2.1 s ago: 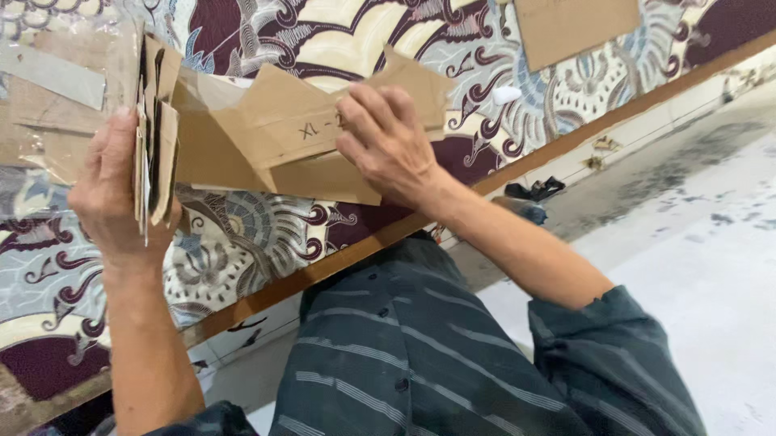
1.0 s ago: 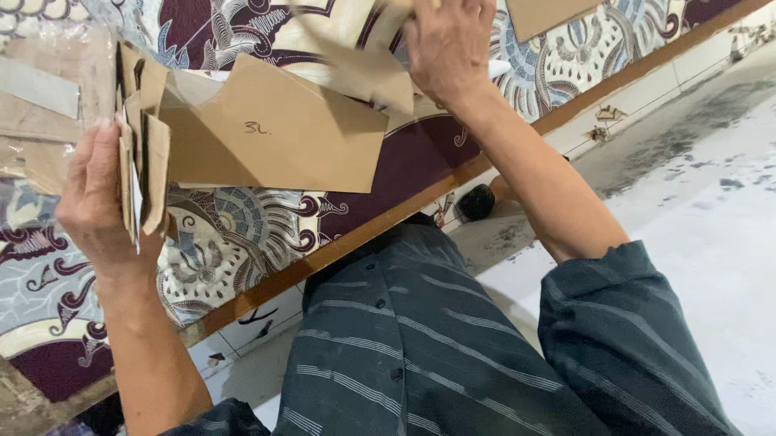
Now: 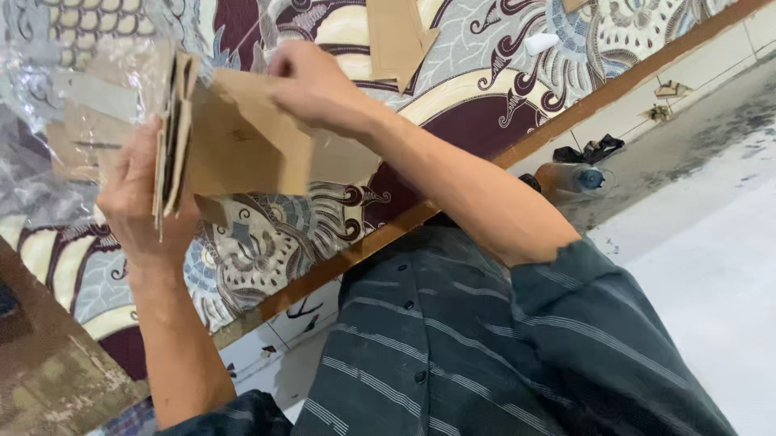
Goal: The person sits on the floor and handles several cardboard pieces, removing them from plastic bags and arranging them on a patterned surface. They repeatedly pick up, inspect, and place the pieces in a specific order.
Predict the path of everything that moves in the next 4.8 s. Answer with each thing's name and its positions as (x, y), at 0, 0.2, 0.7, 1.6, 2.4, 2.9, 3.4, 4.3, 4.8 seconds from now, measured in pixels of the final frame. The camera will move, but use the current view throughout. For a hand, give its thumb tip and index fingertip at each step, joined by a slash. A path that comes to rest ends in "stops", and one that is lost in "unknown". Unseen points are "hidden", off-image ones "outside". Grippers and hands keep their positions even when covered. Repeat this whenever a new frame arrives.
clear plastic bag of cardboard patterns: (97, 127) (92, 123) (79, 116) outside (186, 32) (590, 22) (700, 247) (505, 167) (496, 171)
stack of cardboard pattern pieces: (173, 136) (167, 130) (162, 127) outside outside outside (671, 139) (494, 143) (491, 154)
cardboard pattern marked 3L: (252, 133) (214, 107) hidden hidden hidden hidden hidden hidden hidden
left hand: (169, 151)/(148, 116) (187, 154)/(149, 119) (160, 160)/(136, 120) outside outside outside (662, 178)/(678, 148) (482, 158)/(482, 138) (474, 163)/(477, 152)
right hand: (275, 86)/(277, 78) (187, 45)/(193, 61) (312, 145)/(303, 80) outside outside unknown

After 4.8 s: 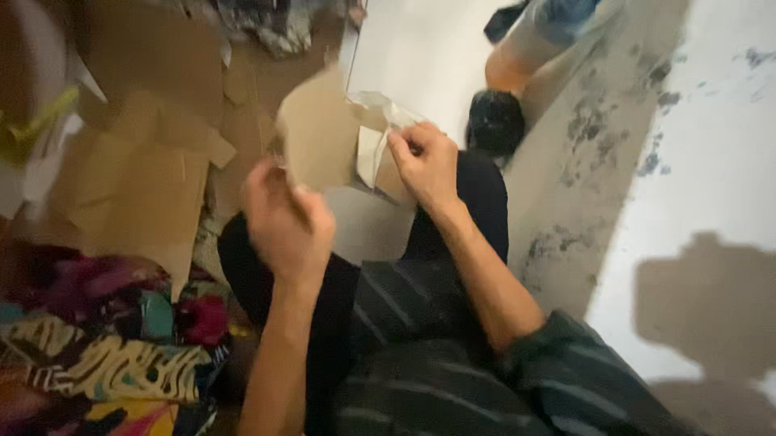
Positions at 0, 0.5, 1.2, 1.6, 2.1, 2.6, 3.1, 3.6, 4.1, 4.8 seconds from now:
clear plastic bag of cardboard patterns: (382, 145) (400, 175) (390, 162) (398, 137) (396, 140) (389, 146) (396, 152) (398, 141) (388, 150) (392, 149)
stack of cardboard pattern pieces: (318, 131) (247, 127) (344, 168) (313, 152) (348, 156) (365, 154) (372, 162) (368, 151) (369, 152) (361, 158)
left hand: (303, 180)/(287, 154) (204, 196)/(216, 194) (301, 219)/(294, 193) (322, 199)/(331, 195) (303, 194)/(303, 175) (331, 189)/(328, 164) (357, 206)/(351, 192) (343, 185)/(340, 172) (337, 180)/(336, 163) (324, 180)/(330, 154)
right hand: (389, 132)/(396, 136) (395, 144)/(391, 135) (409, 138)/(405, 136) (413, 136)/(410, 135) (411, 137)/(409, 137) (417, 134)/(416, 134) (427, 121)/(427, 123) (415, 128)/(415, 128) (419, 120)/(421, 122) (419, 125)/(418, 123)

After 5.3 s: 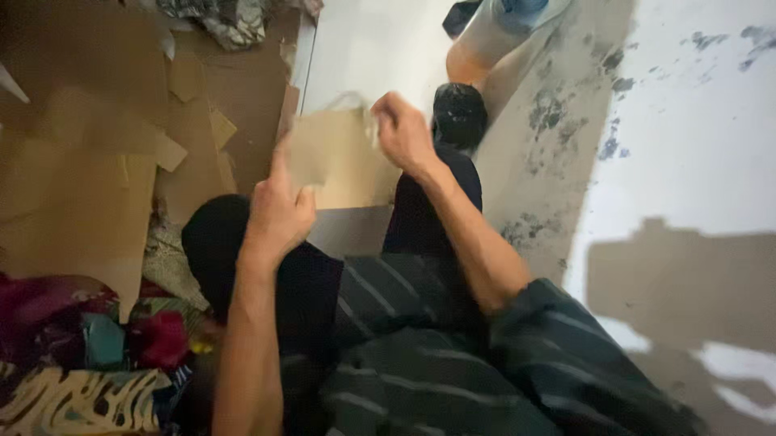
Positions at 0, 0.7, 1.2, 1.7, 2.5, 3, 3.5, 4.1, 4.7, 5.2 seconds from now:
clear plastic bag of cardboard patterns: (361, 145) (361, 130) (335, 143) (329, 133) (331, 144) (334, 142) (346, 159) (297, 236) (325, 225) (329, 254)
stack of cardboard pattern pieces: (337, 157) (320, 131) (337, 145) (321, 132) hidden hidden hidden hidden hidden hidden
cardboard pattern with curved pointed corner: hidden hidden (369, 150) (392, 111) (384, 129) (367, 164) (370, 162) hidden hidden hidden
thin brown wooden strip: (287, 111) (287, 111) (287, 111) (287, 111) (287, 111) (287, 111) (287, 111) (287, 111) (287, 111) (319, 149)
left hand: (305, 192)/(300, 158) (277, 160)/(272, 152) (313, 142)/(309, 125) (282, 131)/(286, 103) (305, 131)/(304, 89) (310, 127)/(309, 79) (319, 164)/(317, 117) (280, 263)/(262, 229) (276, 287)/(278, 266) (295, 305)/(297, 283)
right hand: (385, 118)/(380, 119) (362, 117)/(357, 120) (378, 102)/(368, 94) (439, 146)/(426, 108) (428, 112)/(405, 81) (392, 152)/(375, 130) (388, 135)/(399, 116) (211, 137)/(202, 121) (320, 115)/(320, 107) (332, 166)/(332, 161)

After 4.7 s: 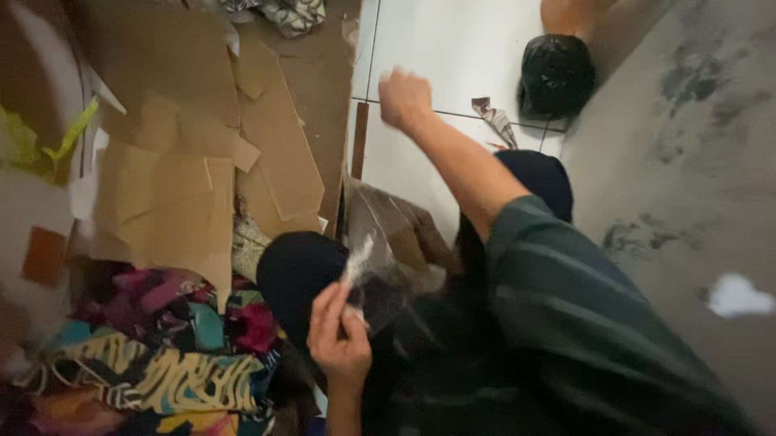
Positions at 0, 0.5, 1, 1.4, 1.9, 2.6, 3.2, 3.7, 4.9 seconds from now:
clear plastic bag of cardboard patterns: (394, 242) (400, 269) (408, 250) (403, 252) (381, 245) (384, 237) (406, 231) hidden hidden
thin brown wooden strip: (360, 140) (391, 169) (416, 107) (347, 101) hidden hidden hidden hidden hidden
long cardboard pattern with tapered ends: (281, 139) (281, 139) (281, 139) (281, 139) (281, 139) (301, 140) hidden hidden hidden
left hand: (347, 310)/(347, 288) (367, 323)/(368, 301) (375, 301)/(375, 275) (375, 307)/(376, 281) (373, 302)/(370, 274) (374, 281)/(354, 253) (366, 250)/(356, 218) (344, 205)/(329, 147) unknown
right hand: (388, 103)/(388, 92) (402, 154)/(402, 148) (446, 133)/(446, 120) (355, 136)/(361, 133) (299, 135)/(324, 125) (303, 93)/(299, 88) unknown

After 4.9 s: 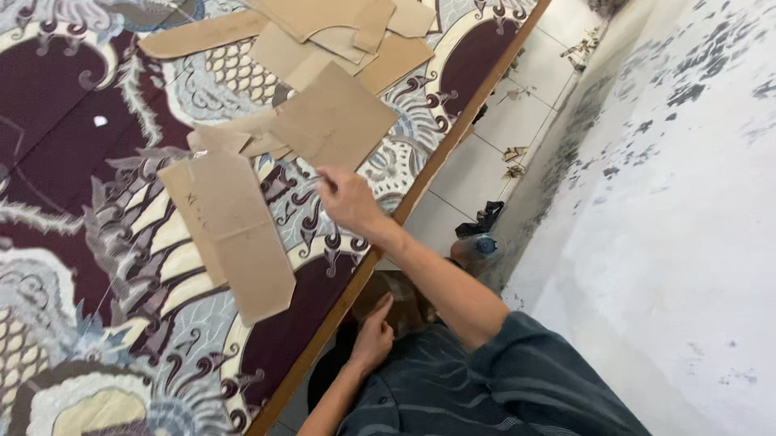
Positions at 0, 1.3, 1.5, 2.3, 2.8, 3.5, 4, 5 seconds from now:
clear plastic bag of cardboard patterns: (394, 303) (406, 278) (399, 294) (417, 293) (423, 289) (404, 277) (393, 295) (393, 291)
long cardboard pattern with tapered ends: (242, 233) (242, 233) (240, 237) (467, 352) (440, 320) (412, 278) hidden hidden
left hand: (385, 330)/(391, 300) (377, 301)/(373, 292) (391, 305)/(389, 298) (404, 317)/(413, 286) (411, 302)/(420, 279) (389, 280)/(393, 261) (378, 315)/(381, 306) (373, 317)/(373, 312)
right hand: (324, 184)/(321, 173) (270, 162)/(279, 150) (236, 199)/(235, 147) (464, 307)/(460, 297) (424, 286)/(425, 287) (410, 265)/(408, 259) (307, 259)/(307, 244) (323, 264)/(317, 255)

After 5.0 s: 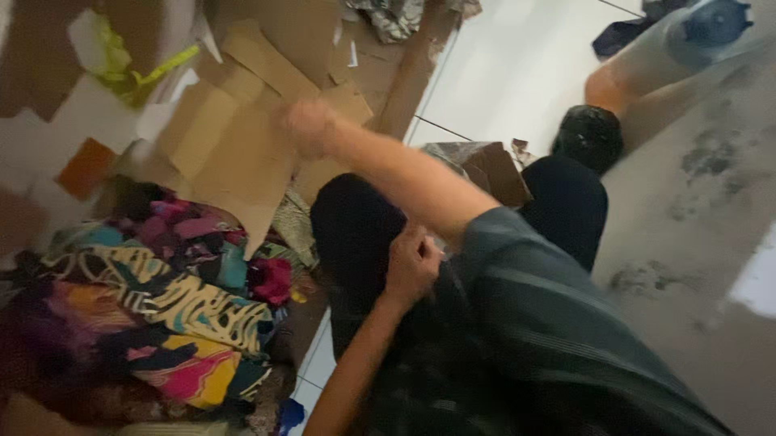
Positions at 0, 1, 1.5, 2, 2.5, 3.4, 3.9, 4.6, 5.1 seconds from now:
clear plastic bag of cardboard patterns: (473, 176) (430, 192) (465, 177) (462, 167) (465, 184) (438, 186) (448, 190) (442, 191) (441, 183)
cardboard bodice pattern with neckline cutout: hidden (352, 82) (503, 35) (499, 129) hidden hidden hidden hidden hidden
cardboard bodice pattern with armhole cutout: (333, 151) (333, 151) (333, 151) (333, 151) (333, 151) (378, 65) (585, 144) (471, 193) hidden
left hand: (433, 241)/(431, 229) (414, 233)/(412, 191) (430, 182)/(419, 135) (460, 190)/(437, 137) (450, 227)/(432, 178) (428, 244)/(407, 197) (433, 198)/(413, 147) (426, 205)/(400, 154) (406, 214)/(383, 165)
right hand: (312, 146)/(296, 129) (360, 45)/(373, 45) (643, 23)/outside (568, 137)/(566, 114) (401, 122)/(400, 115) (418, 68)/(413, 64) (584, 109)/(559, 72) (438, 153)/(427, 122) (417, 128)/(416, 122)

